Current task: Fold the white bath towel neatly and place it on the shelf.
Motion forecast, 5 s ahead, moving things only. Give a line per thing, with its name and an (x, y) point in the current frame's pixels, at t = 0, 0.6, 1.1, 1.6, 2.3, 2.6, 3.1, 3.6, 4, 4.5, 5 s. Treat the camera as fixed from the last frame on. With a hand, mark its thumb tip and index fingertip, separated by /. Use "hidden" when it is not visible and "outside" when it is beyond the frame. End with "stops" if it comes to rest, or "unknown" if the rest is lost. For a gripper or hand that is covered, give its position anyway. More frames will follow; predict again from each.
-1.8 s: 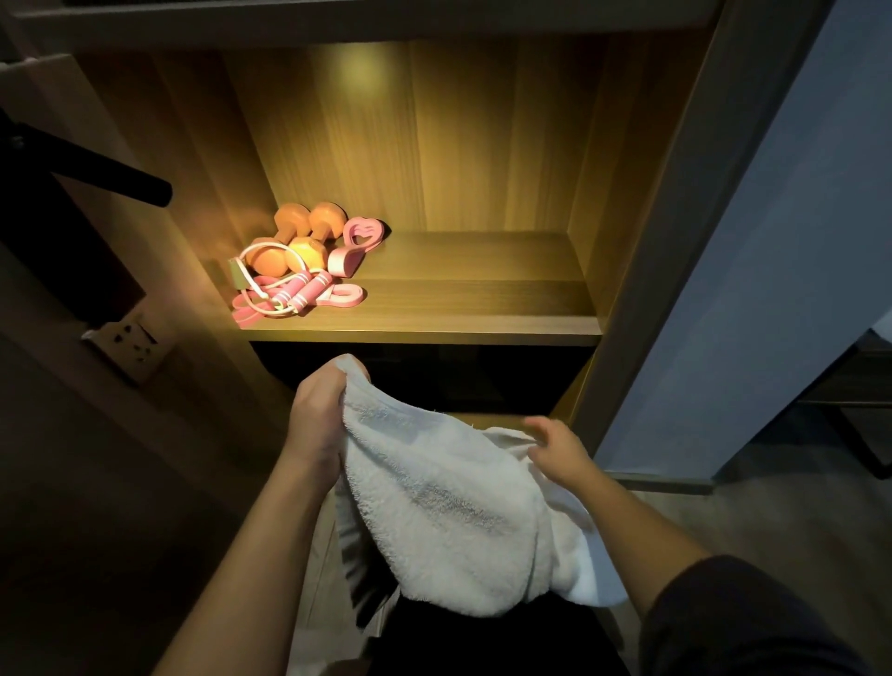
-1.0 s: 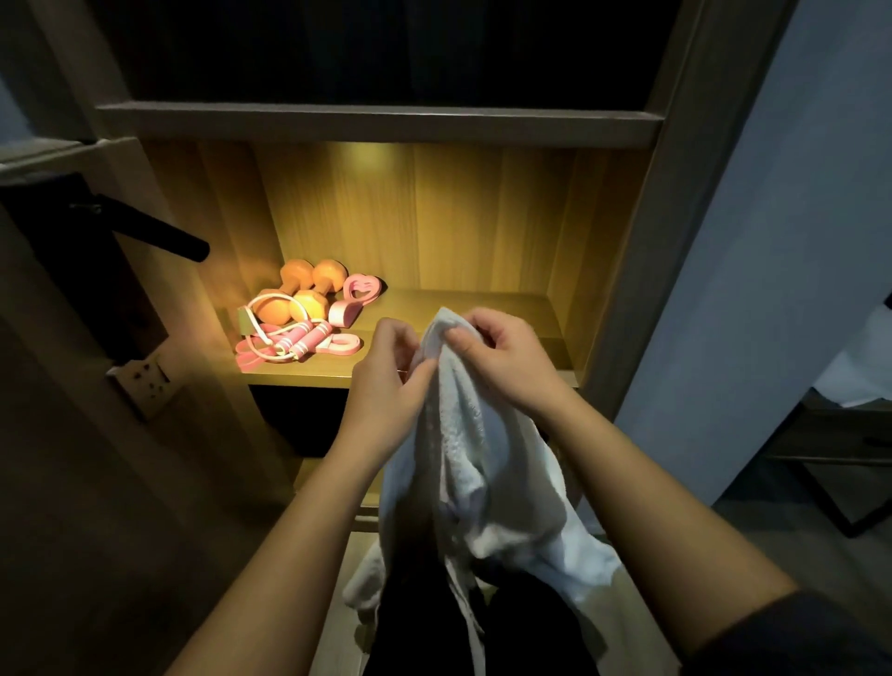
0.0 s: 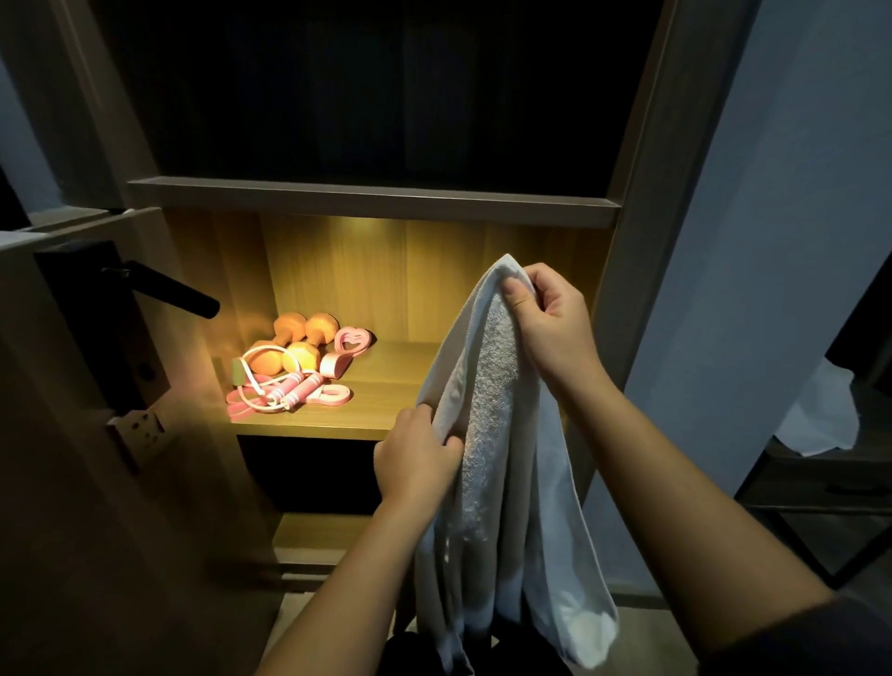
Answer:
white bath towel: (502, 474) (501, 466) (448, 484) (429, 602) outside outside outside outside outside outside outside
left hand: (448, 429)/(435, 428) (407, 440)/(418, 440) (398, 340)/(390, 362) (453, 444)/(426, 462) outside (444, 674)/outside outside (396, 674)/(399, 674) outside (346, 674)/outside outside
right hand: (504, 277)/(499, 290) (556, 257)/(548, 273) (555, 309)/(551, 327) (460, 489)/(482, 486) outside outside/(485, 655) outside (476, 647)/(478, 592) outside outside (483, 660)/outside

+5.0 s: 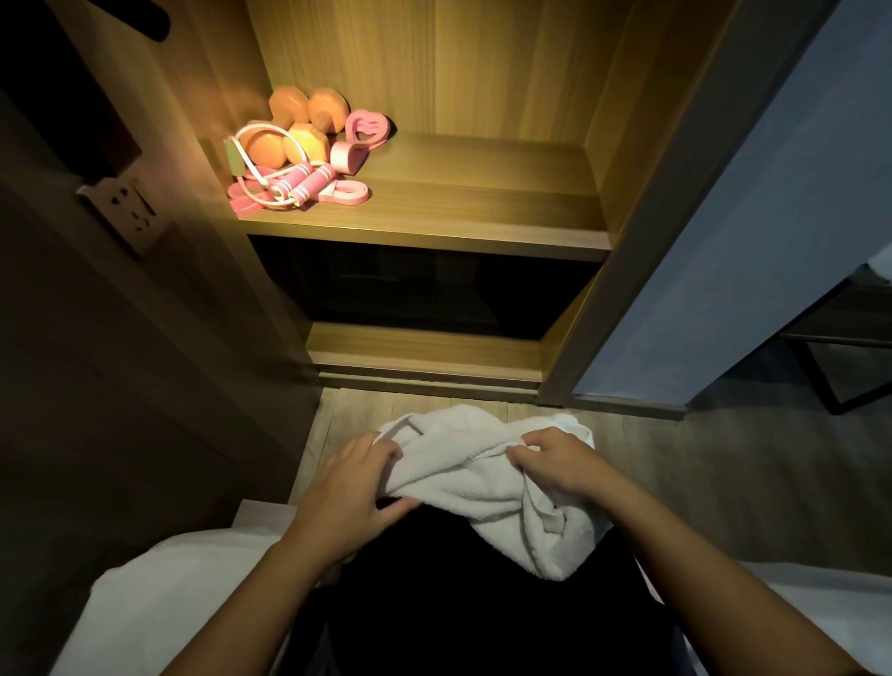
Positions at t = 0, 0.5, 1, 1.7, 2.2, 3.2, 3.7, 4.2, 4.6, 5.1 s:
white bath towel: (481, 481) (473, 443) (463, 316) (469, 340) (492, 358) (517, 345) (533, 355) (500, 338) (472, 325) (464, 337)
left hand: (412, 490)/(407, 460) (391, 407)/(394, 414) (457, 167)/(466, 179) (483, 209)/(505, 204) (486, 234)/(492, 246) (464, 283)/(472, 286) (487, 288)/(474, 270) (407, 240)/(417, 236) (396, 180)/(376, 181) (418, 169)/(401, 163)
right hand: (511, 446)/(524, 474) (526, 412)/(532, 429) (554, 246)/(609, 94) (544, 246)/(528, 232) (569, 208)/(577, 245) (534, 205)/(527, 235) (543, 226)/(541, 251) (567, 219)/(563, 245) (559, 215)/(566, 219) (546, 205)/(556, 213)

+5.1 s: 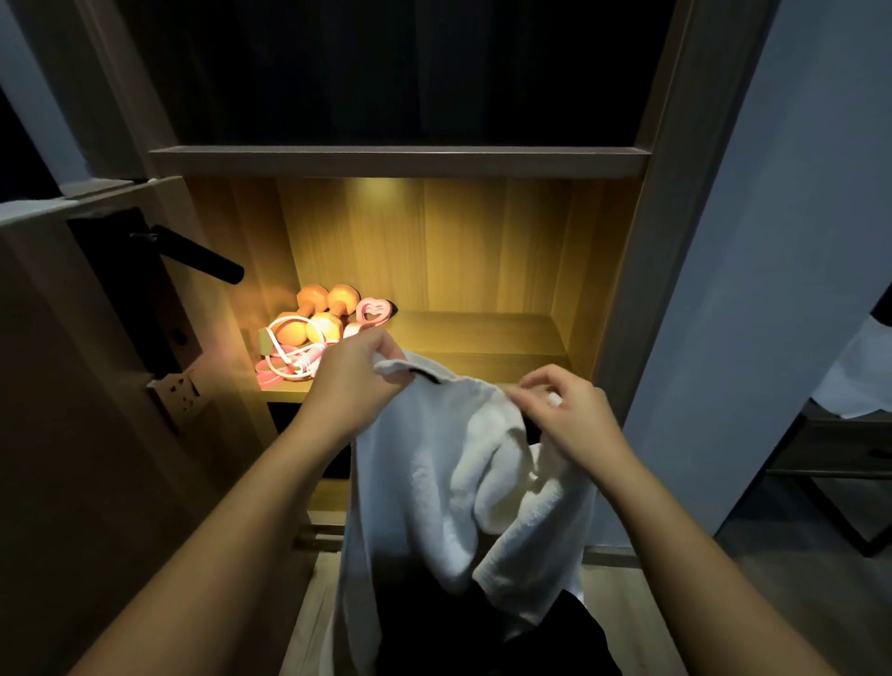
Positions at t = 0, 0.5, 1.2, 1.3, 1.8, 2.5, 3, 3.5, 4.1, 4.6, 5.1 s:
white bath towel: (453, 495) (473, 518) (473, 526) (474, 529) (451, 508) (443, 504) (423, 480) (436, 468) (450, 495) (478, 434) (481, 434)
left hand: (413, 365)/(400, 362) (460, 390)/(446, 390) (460, 416)/(462, 399) (459, 411)/(452, 400) (318, 344)/(307, 343) (230, 359)/(229, 360) (180, 368)/(181, 369) (196, 363)/(202, 356) (260, 317)/(258, 317) (421, 246)/(405, 251) (503, 260)/(496, 271)
right hand: (509, 385)/(518, 389) (481, 396)/(474, 408) (472, 406)/(484, 432) (473, 406)/(482, 432) (553, 447)/(563, 420) (592, 447)/(603, 438) (654, 385)/(663, 389) (692, 346)/(686, 349) (631, 289)/(626, 297) (532, 212)/(527, 231) (503, 248)/(499, 248)

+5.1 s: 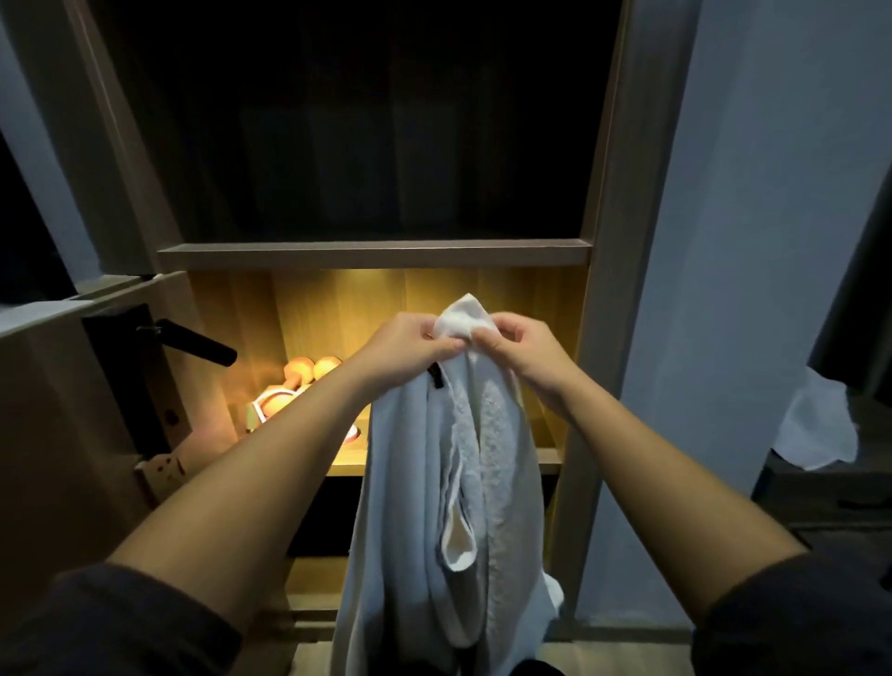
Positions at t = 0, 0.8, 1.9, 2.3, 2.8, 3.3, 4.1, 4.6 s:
white bath towel: (453, 502) (459, 524) (413, 523) (404, 531) (408, 532) (422, 555) (433, 536) (443, 515)
left hand: (466, 342)/(461, 351) (462, 401)/(431, 404) (325, 373)/(312, 388) (299, 397)/(285, 406) (302, 404)/(288, 412) (313, 431)/(296, 433) (444, 401)/(424, 403) (467, 376)/(456, 376)
right hand: (465, 333)/(463, 331) (464, 390)/(467, 396) (547, 518)/(561, 509) (602, 517)/(598, 530) (590, 522)/(604, 525) (625, 509)/(625, 510) (470, 433)/(459, 421) (467, 382)/(469, 382)

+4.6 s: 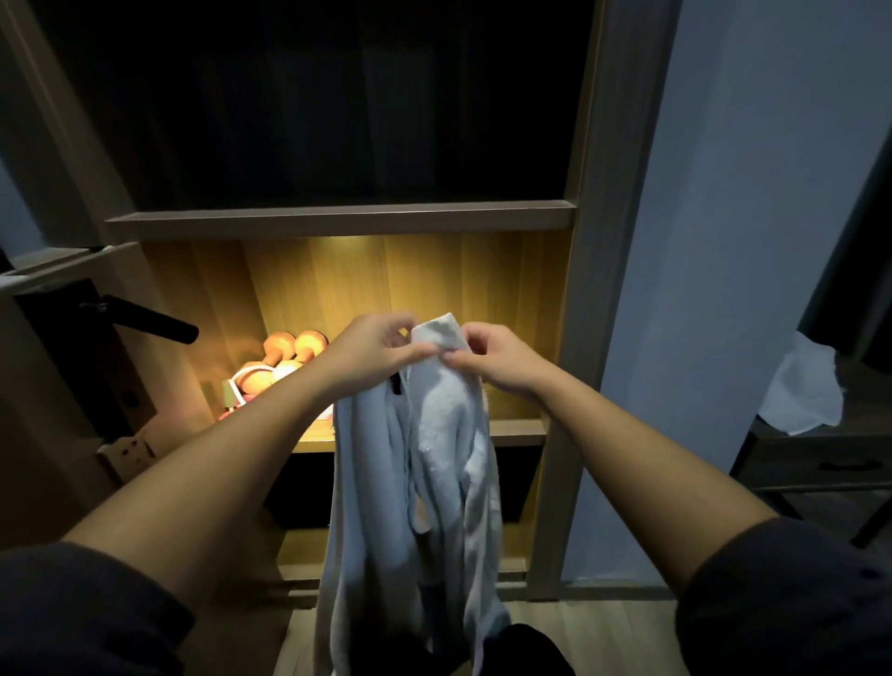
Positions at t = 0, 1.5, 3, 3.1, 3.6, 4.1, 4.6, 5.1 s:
white bath towel: (415, 495) (427, 529) (439, 579) (440, 578) (461, 507) (452, 525) (462, 536) (450, 538)
left hand: (440, 351)/(428, 351) (364, 352)/(340, 363) (410, 448)/(416, 441) (412, 449)/(421, 443) (379, 517)/(368, 511) (358, 533)/(367, 540) (307, 563)/(297, 552) (295, 525)/(284, 520)
right hand: (440, 357)/(443, 357) (409, 367)/(432, 371) (390, 502)/(395, 464) (396, 493)/(408, 481) (461, 423)/(463, 420) (492, 423)/(498, 427) (494, 443)/(505, 444) (475, 463)/(480, 452)

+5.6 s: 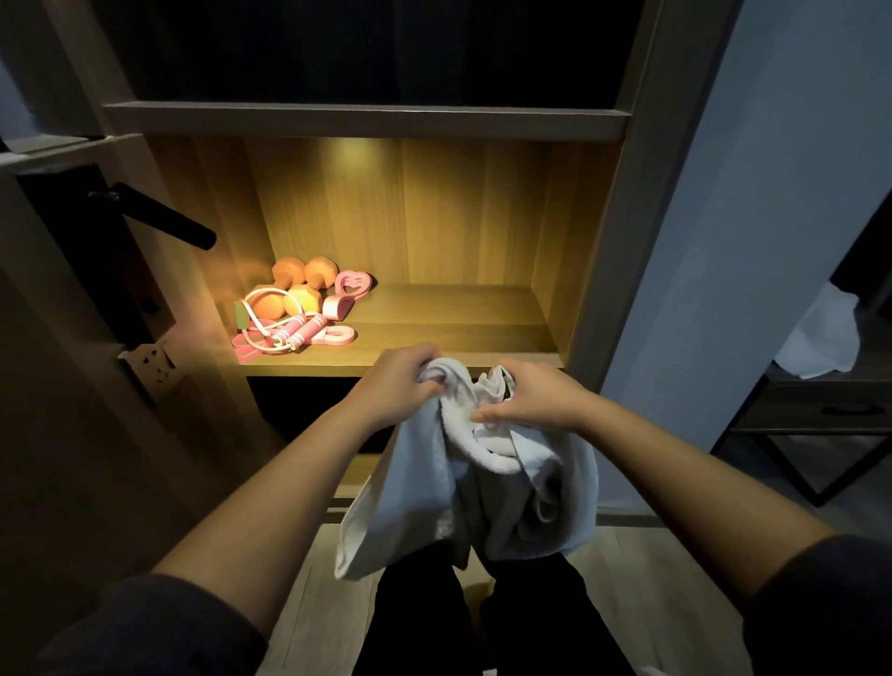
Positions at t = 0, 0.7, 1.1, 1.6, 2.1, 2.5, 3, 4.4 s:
white bath towel: (474, 467) (497, 453) (492, 451) (472, 456) (465, 438) (472, 447) (464, 452) (441, 459)
left hand: (445, 385)/(444, 376) (479, 356)/(487, 339) (484, 333)/(456, 346) (364, 286)/(359, 297) (448, 295)/(445, 269) (465, 318)/(444, 303) (430, 316)/(414, 314) (186, 319)/(195, 317)
right hand: (467, 415)/(490, 395) (471, 348)/(482, 339) (473, 355)/(481, 337) (532, 322)/(570, 350) (469, 332)/(469, 350) (465, 339)/(473, 357) (472, 334)/(469, 336) (639, 363)/(656, 362)

